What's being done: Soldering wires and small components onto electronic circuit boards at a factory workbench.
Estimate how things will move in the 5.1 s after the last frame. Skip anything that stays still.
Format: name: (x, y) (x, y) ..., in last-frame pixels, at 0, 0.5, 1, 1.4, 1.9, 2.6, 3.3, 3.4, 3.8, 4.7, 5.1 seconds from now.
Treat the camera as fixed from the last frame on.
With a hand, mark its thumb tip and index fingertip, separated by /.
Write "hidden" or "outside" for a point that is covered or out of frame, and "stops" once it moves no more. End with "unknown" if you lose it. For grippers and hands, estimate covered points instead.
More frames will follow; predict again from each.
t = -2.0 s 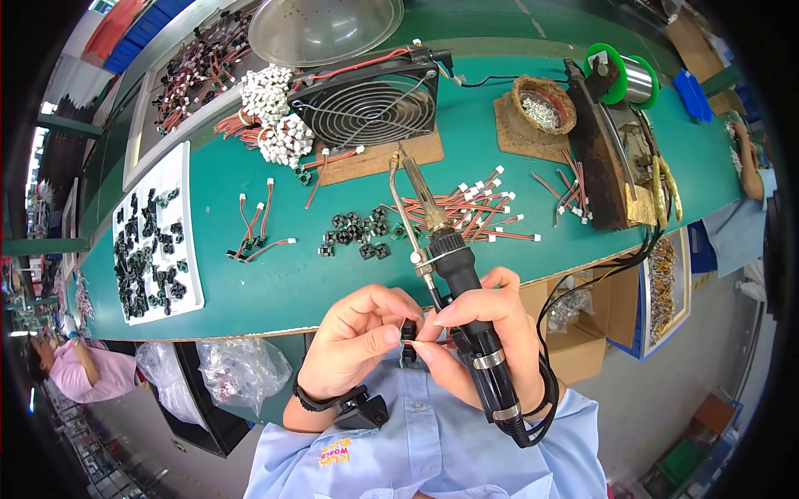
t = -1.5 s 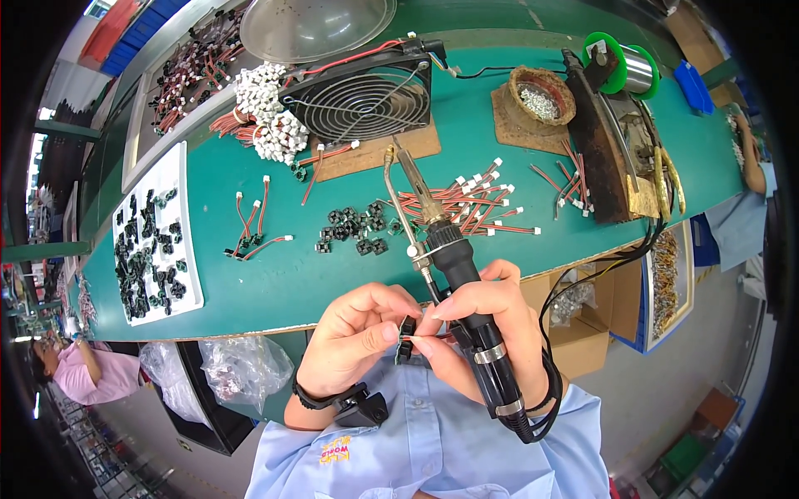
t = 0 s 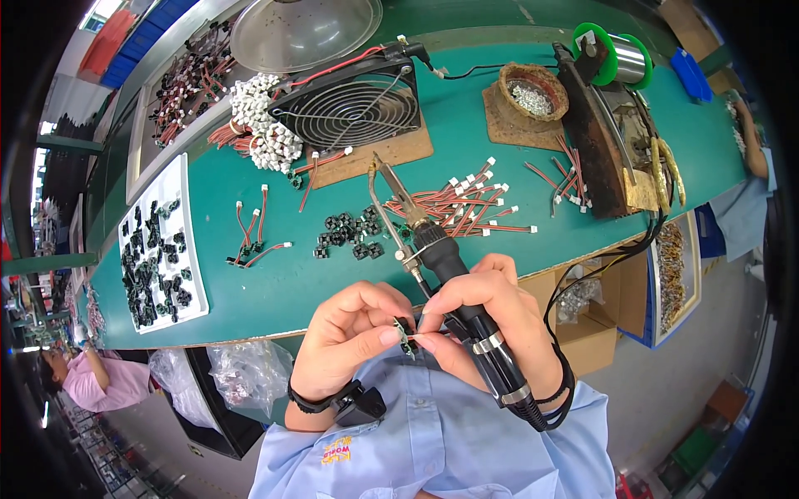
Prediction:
black soldering iron with solder feeder: (449, 274) (527, 273) (475, 353) (474, 351) (470, 354) (468, 362) (472, 361) (472, 362) (474, 362) (477, 219) (515, 231)
small green and black circuit board: (404, 337) (385, 297) (378, 281) (379, 280) (379, 278) (375, 283) (377, 283) (378, 283) (374, 284) (314, 299) (369, 301)
red-black wire with white connector: (422, 334) (423, 262) (404, 246) (404, 245) (404, 244) (401, 245) (404, 246) (405, 246) (399, 247) (340, 256) (391, 299)
left hand: (391, 334)/(395, 316) (387, 297)/(374, 285) (377, 283)/(361, 278) unknown
right hand: (430, 334)/(435, 305) (474, 345)/(522, 289) (465, 385)/(471, 363) (466, 387)/(475, 355) (461, 388)/(470, 359) (463, 389)/(461, 375) (464, 389)/(465, 373) (465, 389)/(466, 373) (470, 389)/(478, 367) (477, 247)/(463, 240) (472, 258)/(493, 248)

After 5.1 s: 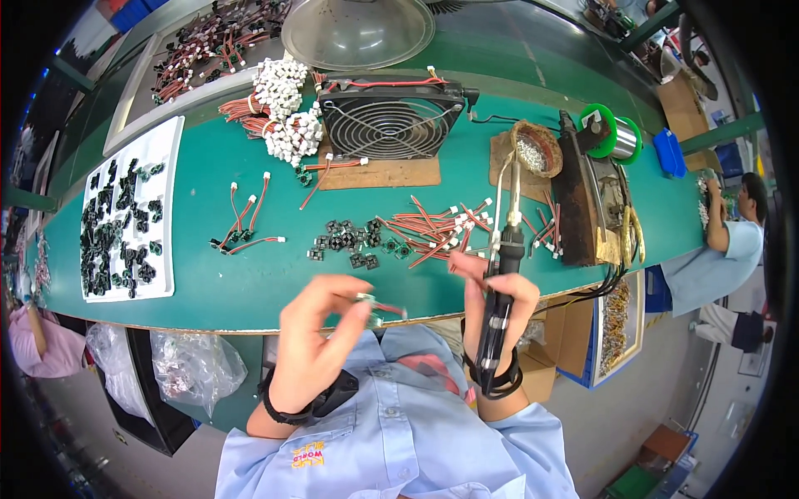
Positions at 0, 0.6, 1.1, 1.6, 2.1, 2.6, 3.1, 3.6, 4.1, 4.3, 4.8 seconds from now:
black soldering iron with solder feeder: (507, 264) (478, 292) (465, 288) (475, 286) (459, 289) stops
small green and black circuit board: (367, 308) hidden hidden (400, 326) stops
red-black wire with white connector: (390, 309) (413, 317) (421, 316) (431, 314) (419, 322) stops
red-black wire with white connector: hidden (430, 277) (430, 323) (452, 333) (442, 344) stops
left hand: (356, 306)/(352, 290) (405, 313)/(402, 304) (396, 333)/(406, 317) (395, 332)/(392, 302) (385, 329)/(398, 303) (383, 327)/(397, 304) (385, 325)/(399, 302) stops
right hand: (462, 283)/(489, 276) (434, 318)/(452, 321) (428, 324)/(453, 318) (431, 339)/(468, 307) (417, 352)/(447, 320) (416, 350)/(448, 321) (419, 349)/(449, 317) (417, 351)/(447, 314) stops

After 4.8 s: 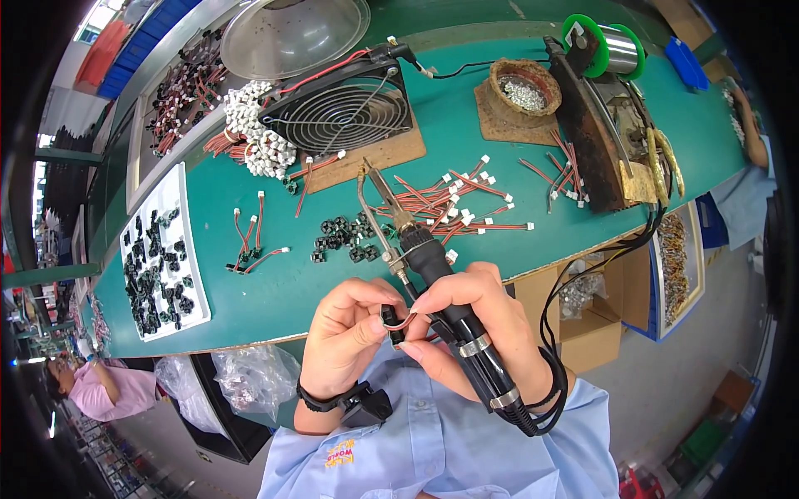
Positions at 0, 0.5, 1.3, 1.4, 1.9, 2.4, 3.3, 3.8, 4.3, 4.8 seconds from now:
black soldering iron with solder feeder: (436, 272) (466, 260) (466, 351) (464, 351) (465, 349) (466, 351) (470, 357) (473, 364) (489, 367) (476, 365)
small green and black circuit board: (392, 324) (387, 314) (350, 277) (350, 277) (355, 281) (353, 283) (346, 289) (340, 290) (341, 291) (346, 294)
red-black wire with white connector: (409, 317) (419, 293) (347, 243) (347, 244) (347, 242) (347, 244) (344, 249) stops
red-black wire with white connector: (433, 338) (433, 320) (388, 244) (388, 244) (390, 246) (391, 245) (390, 253) stops
left hand: (377, 326)/(386, 299) (381, 315)/(381, 298) (348, 281)/(341, 280) (351, 283)/(341, 283) (359, 285)/(345, 283) (360, 289)/(342, 287) (351, 294)/(335, 291) (346, 294)/(334, 290) (339, 294)/(337, 289) (346, 297)/(337, 290)
right hand: (416, 341)/(423, 300) (424, 336)/(441, 287) (463, 383)/(464, 365) (462, 382)/(461, 362) (466, 381)/(463, 359) (467, 380)/(464, 361) (467, 385)/(470, 369) (466, 391)/(471, 375) (478, 406)/(492, 378) (470, 399)/(478, 374)

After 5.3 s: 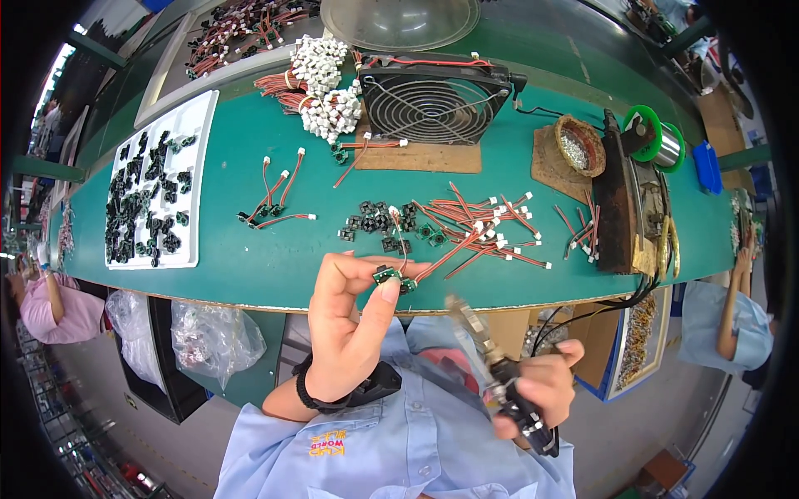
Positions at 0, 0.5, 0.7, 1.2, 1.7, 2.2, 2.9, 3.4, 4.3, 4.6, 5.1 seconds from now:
black soldering iron with solder feeder: (503, 377) (575, 278) (522, 354) (479, 370) (480, 369) (581, 283) (513, 288) (529, 312) (582, 252) (564, 250) (563, 261)
small green and black circuit board: (393, 278) (395, 300) (391, 274) (393, 273) (396, 275) (416, 323) (291, 262) (251, 216) stops
red-black wire with white connector: (401, 237) (423, 264) (406, 243) (397, 234) (399, 234) (465, 324) (316, 235) hidden hidden hidden hidden
red-black wire with white connector: (448, 254) (470, 295) (454, 251) (446, 234) (448, 236) (403, 246) (344, 258) hidden hidden hidden hidden
left hand: (394, 285)/(378, 277) (388, 296)/(383, 291) (385, 278)/(379, 269) (386, 279)/(377, 278) (388, 283)/(375, 278) (413, 328)/(413, 314) (293, 266)/(295, 249) (267, 245)/(251, 226) (279, 236)/(239, 224) (278, 240)/(242, 229) outside
right hand: (484, 410)/(518, 379) (551, 269)/(582, 242) (503, 378)/(547, 356) (454, 403)/(475, 388) (456, 402)/(477, 387) (559, 279)/(582, 255) (480, 311)/(493, 282) (489, 339)/(510, 316) (544, 263)/(551, 252) (533, 266)/(536, 260) (539, 264)/(548, 264)

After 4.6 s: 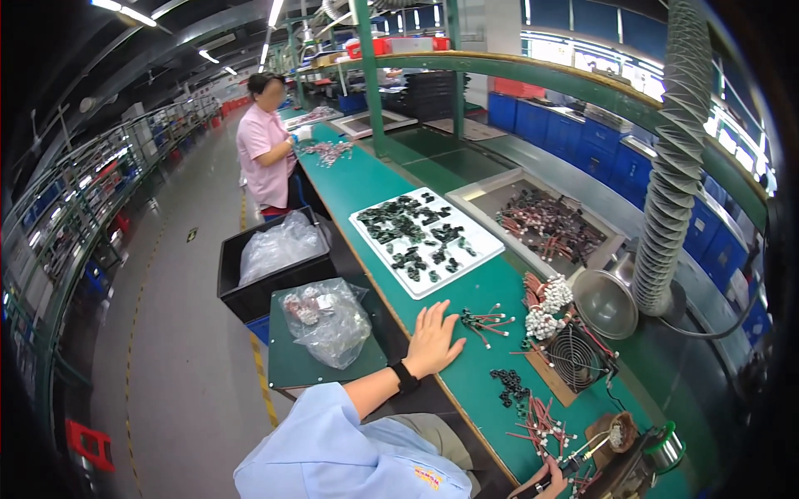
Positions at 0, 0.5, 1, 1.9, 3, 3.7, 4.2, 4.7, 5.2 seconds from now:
black soldering iron with solder feeder: (569, 467) (562, 476) (538, 444) (523, 450) (532, 461) (552, 463) (547, 434) (538, 417) (532, 417)
red-black wire with white connector: hidden hidden hidden (500, 438) (505, 458) (523, 463) (507, 434) (504, 415) (501, 414)
left hand: (465, 338)/(460, 314) (498, 444)/(512, 444) (477, 404)/(487, 399) (487, 430)/(491, 427) (483, 418)/(492, 416) (513, 406)/(525, 403) (503, 408)/(511, 415) (493, 396)/(506, 411) (491, 396)/(503, 410)
right hand: (547, 464)/(553, 460) (548, 470)/(554, 470) (517, 451)/(526, 442) (489, 445)/(505, 438) (496, 457)/(515, 458) (517, 457)/(541, 464) (501, 435)/(533, 441) (494, 416)/(522, 414) (490, 417)/(517, 413)

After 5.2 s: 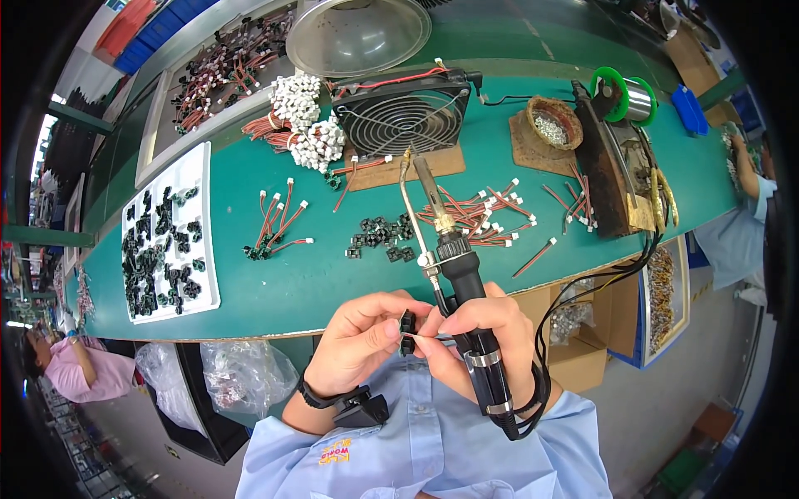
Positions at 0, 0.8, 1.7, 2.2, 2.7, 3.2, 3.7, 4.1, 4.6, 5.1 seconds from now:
left hand: (389, 324)/(421, 304) (395, 326)/(424, 304) (396, 327)/(422, 308) (399, 329)/(422, 308) (397, 329)/(420, 311) (399, 329)/(422, 311) (403, 331)/(423, 316) (401, 332)/(421, 316) (401, 334)/(421, 318) (409, 335)/(427, 317)

